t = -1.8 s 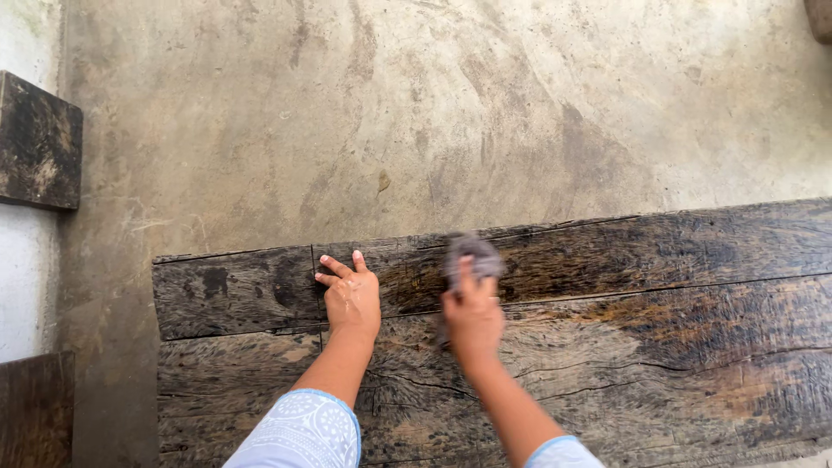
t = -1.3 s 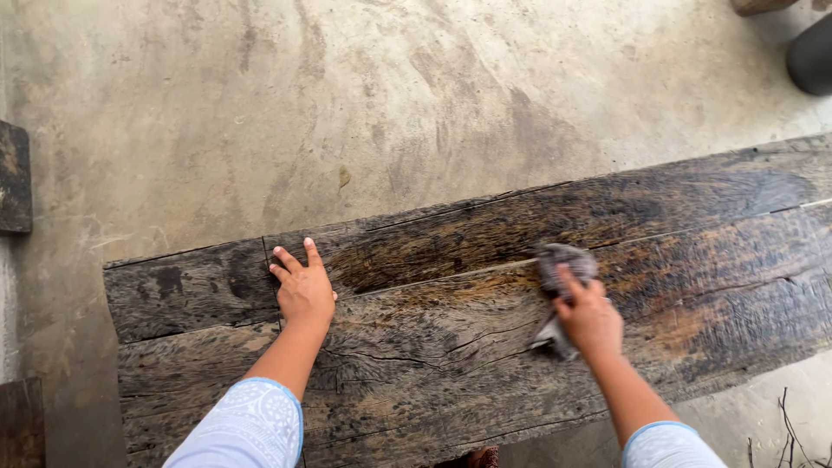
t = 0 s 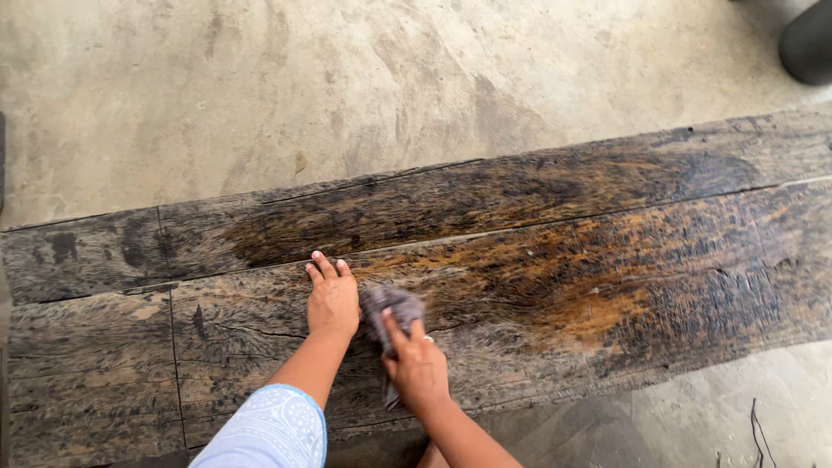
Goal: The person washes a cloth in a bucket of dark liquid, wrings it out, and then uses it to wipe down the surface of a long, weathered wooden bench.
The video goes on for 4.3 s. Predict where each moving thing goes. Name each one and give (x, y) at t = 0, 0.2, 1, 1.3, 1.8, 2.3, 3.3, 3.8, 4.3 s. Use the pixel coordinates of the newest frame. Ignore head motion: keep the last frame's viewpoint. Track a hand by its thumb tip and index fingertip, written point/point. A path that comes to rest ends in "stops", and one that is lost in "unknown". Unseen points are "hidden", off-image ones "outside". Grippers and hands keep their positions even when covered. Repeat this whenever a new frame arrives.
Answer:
grey-purple wiping cloth: (393, 325) (447, 295) (319, 242) (285, 223) (311, 219) (159, 280) (153, 252) (52, 246) (37, 250)
left hand: (346, 307)/(336, 258) (354, 311)/(340, 258) (154, 294)/(118, 237) (149, 298)/(108, 236) (134, 294)/(97, 234) (121, 292)/(95, 235) (163, 255)/(143, 229) (61, 242)/(46, 205) (64, 239)/(50, 212)
right hand: (393, 359)/(391, 312) (454, 312)/(446, 276) (324, 254)/(315, 220) (265, 232)/(271, 196) (297, 233)/(308, 201) (169, 307)/(155, 271) (220, 228)/(217, 212) (132, 245)/(131, 189) (144, 255)/(136, 189)

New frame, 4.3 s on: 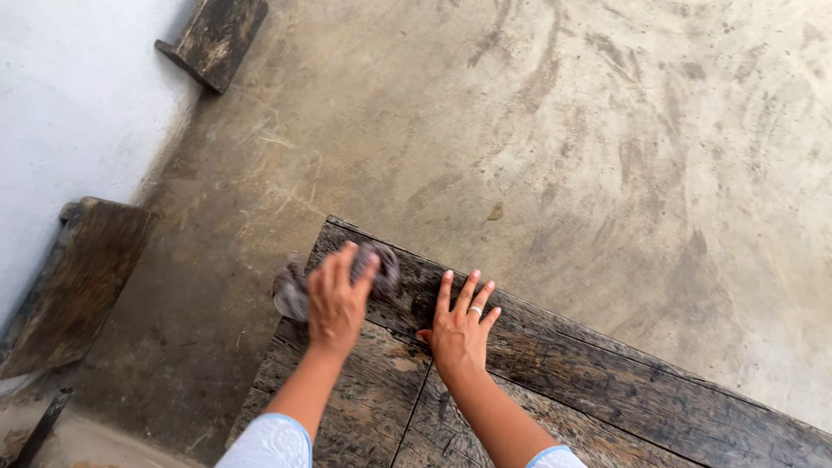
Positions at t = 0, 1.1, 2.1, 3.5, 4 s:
grey-purple wiping cloth: (338, 277) (411, 373) (406, 313) (299, 345) (338, 386)
left hand: (361, 276)/(368, 248) (391, 330)/(403, 313) (400, 273)/(392, 269) (298, 383)/(288, 353) (323, 411)/(321, 377)
right hand: (418, 335)/(450, 273) (423, 332)/(448, 270) (425, 329)/(456, 271) (435, 445)/(505, 408) (430, 447)/(494, 411)

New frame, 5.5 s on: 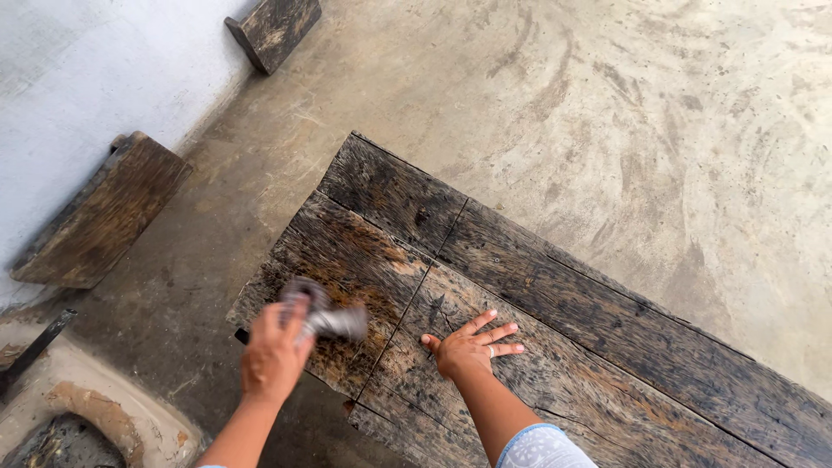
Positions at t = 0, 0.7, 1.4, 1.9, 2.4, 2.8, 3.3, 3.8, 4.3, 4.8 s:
grey-purple wiping cloth: (318, 312) (341, 308) (343, 310) (445, 407) (340, 292) (425, 346) (371, 334) (501, 446) outside (495, 389)
left hand: (308, 339)/(299, 314) (347, 346)/(326, 318) (354, 347)/(328, 317) (413, 425)/(419, 387) (365, 319)/(344, 312) (400, 362)/(406, 329) (385, 365)/(361, 346) (441, 387)/(415, 333) (438, 405)/(400, 310) (419, 430)/(402, 311)
right hand: (423, 336)/(490, 313) (430, 345)/(496, 313) (488, 403)/(577, 387) (484, 400)/(574, 386) (489, 398)/(580, 386) (498, 401)/(584, 384) (487, 405)/(583, 392) (434, 453)/(473, 418) outside (493, 416)/(485, 388)

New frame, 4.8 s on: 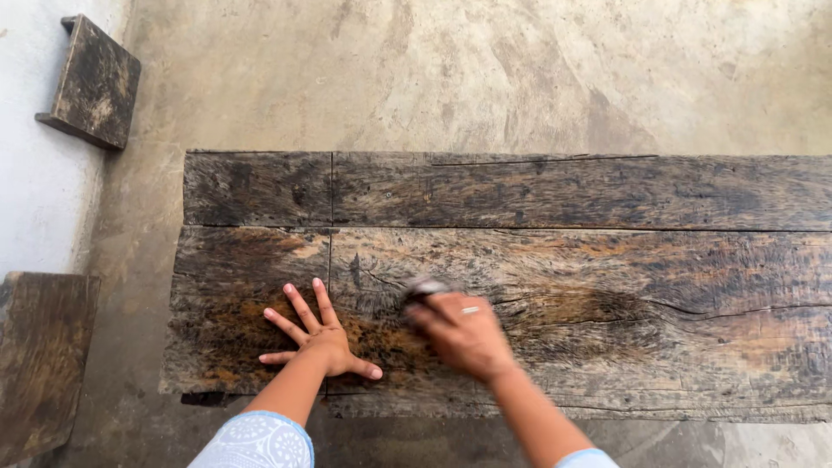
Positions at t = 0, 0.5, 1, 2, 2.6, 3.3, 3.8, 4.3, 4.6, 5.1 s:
grey-purple wiping cloth: (428, 298) (503, 275) (565, 275) (498, 257) (530, 227) (527, 241) (749, 254) (487, 262) (522, 200) (340, 179)
left hand: (384, 373)/(315, 284) (372, 368)/(318, 284) (298, 281)/(277, 212) (291, 267)/(280, 208) (294, 275)/(278, 207) (400, 281)/(364, 242) (448, 296)/(415, 245) (431, 284)/(423, 246) (414, 264)/(417, 246) (264, 225)/(238, 174)
right hand: (440, 321)/(417, 302) (464, 284)/(477, 258) (521, 288)/(530, 261) (462, 260)/(484, 243) (492, 248)/(505, 222) (543, 273)/(527, 244) (707, 266)/(732, 241) (512, 256)/(495, 227) (575, 192)/(579, 195) (333, 202)/(347, 181)

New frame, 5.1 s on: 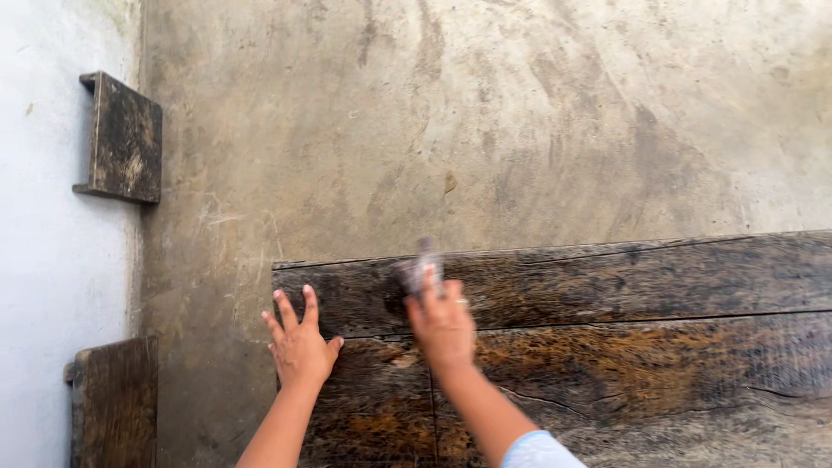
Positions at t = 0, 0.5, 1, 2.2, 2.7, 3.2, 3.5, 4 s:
grey-purple wiping cloth: (416, 277) (520, 267) (282, 260) (273, 351) (267, 334) (297, 334) (286, 431) outside
left hand: (345, 337)/(312, 287) (332, 345)/(301, 287) (322, 344)/(245, 307) (293, 442)/(261, 428) (277, 464)/(268, 435) outside/(267, 431) (286, 462)/(283, 445) outside
right hand: (414, 306)/(426, 282) (504, 281)/(512, 254) (290, 294)/(281, 258) (301, 367)/(270, 347) (274, 349)/(272, 326) (317, 365)/(295, 338) (310, 458)/(286, 425) outside

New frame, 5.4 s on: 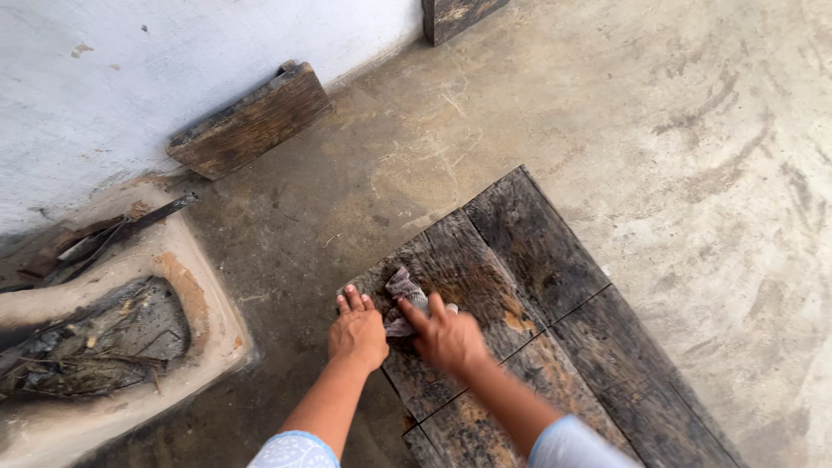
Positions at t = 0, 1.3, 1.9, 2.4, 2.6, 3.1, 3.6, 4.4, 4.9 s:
grey-purple wiping cloth: (404, 300) outside (479, 325) (594, 461) (594, 465) (538, 426) outside outside (453, 402)
left hand: (375, 340)/(361, 291) (408, 335)/(407, 261) (405, 352)/(409, 269) (408, 364)/(412, 278) (406, 362)/(413, 278) (405, 349)/(413, 277) (399, 369)/(405, 281) stops
right hand: (430, 334)/(423, 293) outside (460, 360)/(494, 327) outside/(604, 462) outside/(605, 467) (506, 430)/(549, 427) outside outside (428, 414)/(468, 413)

